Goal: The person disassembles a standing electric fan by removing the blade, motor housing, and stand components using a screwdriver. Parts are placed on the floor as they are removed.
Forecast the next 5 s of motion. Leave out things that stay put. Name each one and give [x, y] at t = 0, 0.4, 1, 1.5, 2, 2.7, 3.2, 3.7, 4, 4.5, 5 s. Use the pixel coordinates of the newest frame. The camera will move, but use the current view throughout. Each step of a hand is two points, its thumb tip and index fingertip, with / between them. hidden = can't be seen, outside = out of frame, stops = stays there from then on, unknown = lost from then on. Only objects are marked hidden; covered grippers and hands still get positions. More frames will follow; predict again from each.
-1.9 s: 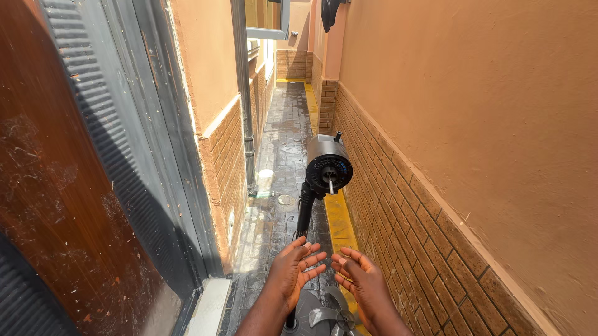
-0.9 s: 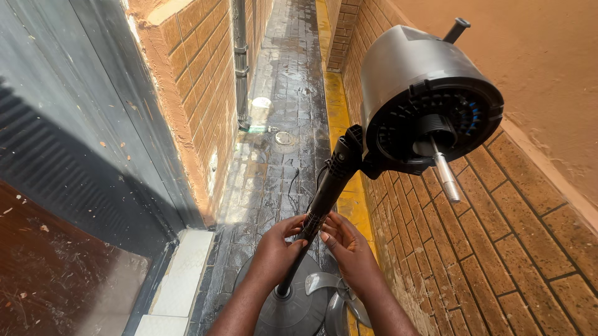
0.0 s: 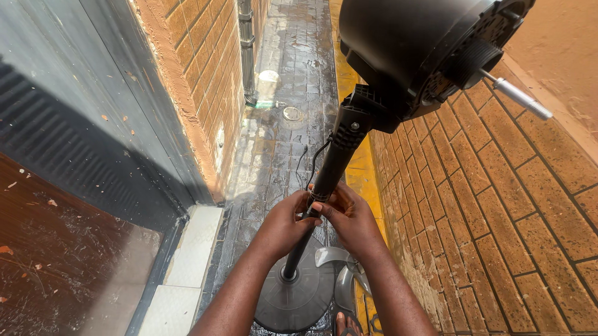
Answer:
black fan motor housing with neck tube: [416, 56] [389, 41] [306, 66] [287, 79] [275, 79] [252, 76] [281, 128] stops
red-handled screwdriver: hidden hidden outside outside outside outside outside [356, 326] [354, 335] [384, 305] [421, 273]
left hand: [321, 222]/[317, 197] [330, 213]/[313, 199] [320, 220]/[307, 198] [318, 221]/[307, 198] [313, 219]/[299, 201] [303, 215]/[287, 196] [412, 248]/[400, 229] [393, 248]/[386, 239] [390, 235]/[384, 231] [420, 240]/[409, 228] [369, 236]/[370, 216]
right hand: [315, 205]/[319, 183] [314, 198]/[319, 176] [312, 201]/[309, 175] [307, 205]/[306, 175] [304, 205]/[303, 176] [329, 198]/[320, 177] [408, 264]/[397, 252] outside outside/[362, 335] [374, 314]/[384, 314] [415, 273]/[398, 267]

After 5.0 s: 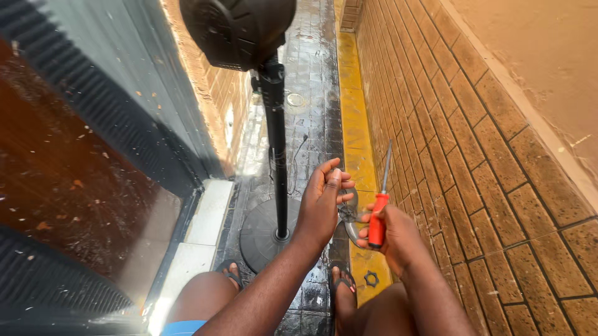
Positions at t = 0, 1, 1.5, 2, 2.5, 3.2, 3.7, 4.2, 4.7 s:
red-handled screwdriver: [380, 207] [308, 231] [306, 231] [307, 231] [303, 232] [308, 228] stops
left hand: [335, 174]/[339, 163] [285, 163]/[272, 147] [280, 163]/[270, 146] stops
right hand: [379, 211]/[368, 209] [309, 234]/[306, 237] [306, 232]/[305, 237] [307, 233]/[305, 237] [304, 233]/[301, 235] [302, 234]/[308, 231] [304, 233]/[309, 227] [300, 237]/[309, 231] [306, 234]/[309, 230]

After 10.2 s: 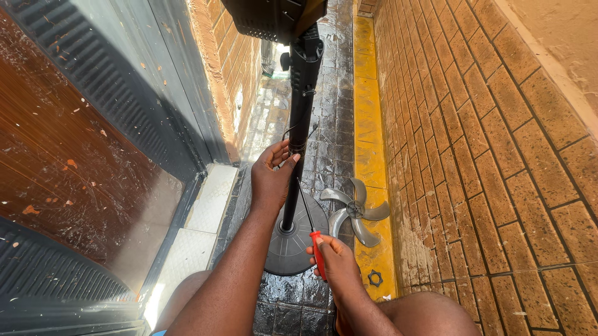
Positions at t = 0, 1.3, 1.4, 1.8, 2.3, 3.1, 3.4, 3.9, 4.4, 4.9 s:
black fan motor housing with neck tube: [278, 21] [278, 14] [277, 13] [274, 14] [276, 14] [252, 19] stops
red-handled screwdriver: [316, 239] [319, 235] [319, 235] [318, 236] [323, 246] [419, 239] [423, 240] [429, 249] [382, 266] [373, 269]
left hand: [297, 157]/[287, 141] [300, 180]/[297, 186] [300, 180]/[299, 184] [294, 178]/[298, 179] [299, 181]/[304, 186] [354, 213]/[355, 206] [362, 219]/[364, 212] [374, 215]/[379, 211] [383, 217]/[380, 223] [371, 220]/[369, 227]
right hand: [319, 238]/[314, 238] [315, 243]/[321, 236] [313, 244]/[322, 236] [319, 243]/[316, 235] [316, 256]/[320, 250] [363, 212]/[356, 204] [368, 216]/[361, 214] [397, 244]/[393, 246] [367, 274]/[369, 277] [361, 275]/[364, 274]

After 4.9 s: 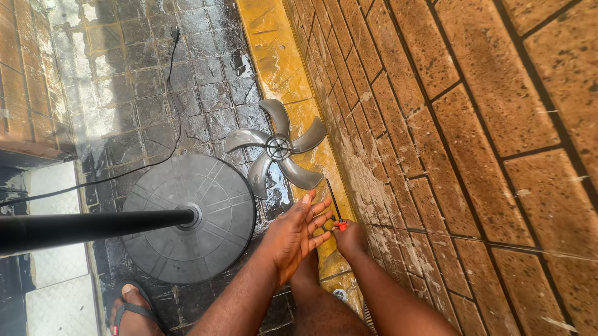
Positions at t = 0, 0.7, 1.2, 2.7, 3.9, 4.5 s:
red-handled screwdriver: [342, 225] outside outside outside hidden hidden
left hand: [305, 193]/[312, 191] [110, 306]/[203, 220] outside/[6, 240] outside outside unknown
right hand: [333, 227]/[337, 223] [308, 209]/[306, 188] [252, 267]/[267, 272] [35, 260]/[45, 189] outside unknown

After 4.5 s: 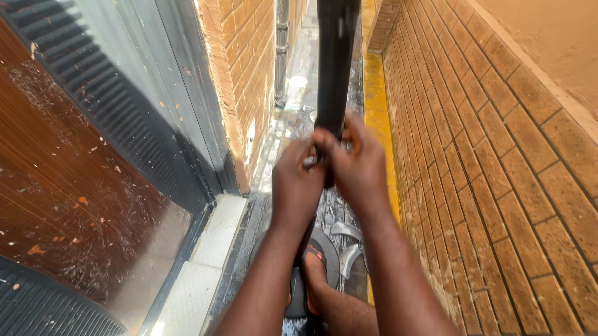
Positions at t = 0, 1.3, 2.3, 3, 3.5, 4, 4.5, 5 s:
black fan motor housing with neck tube: [336, 56] outside [565, 129] [449, 166] [474, 205] outside [348, 289] [317, 295]
left hand: [327, 156]/[320, 136] [330, 216]/[339, 206] [476, 247]/[450, 214] [401, 269]/[384, 235] [389, 317]/[389, 279] outside/[351, 310] [328, 326]/[314, 277] [314, 329]/[306, 282]
right hand: [312, 131]/[327, 106] [351, 193]/[377, 175] [399, 275]/[440, 274] [340, 305]/[356, 285] [335, 335]/[347, 299] outside outside outside

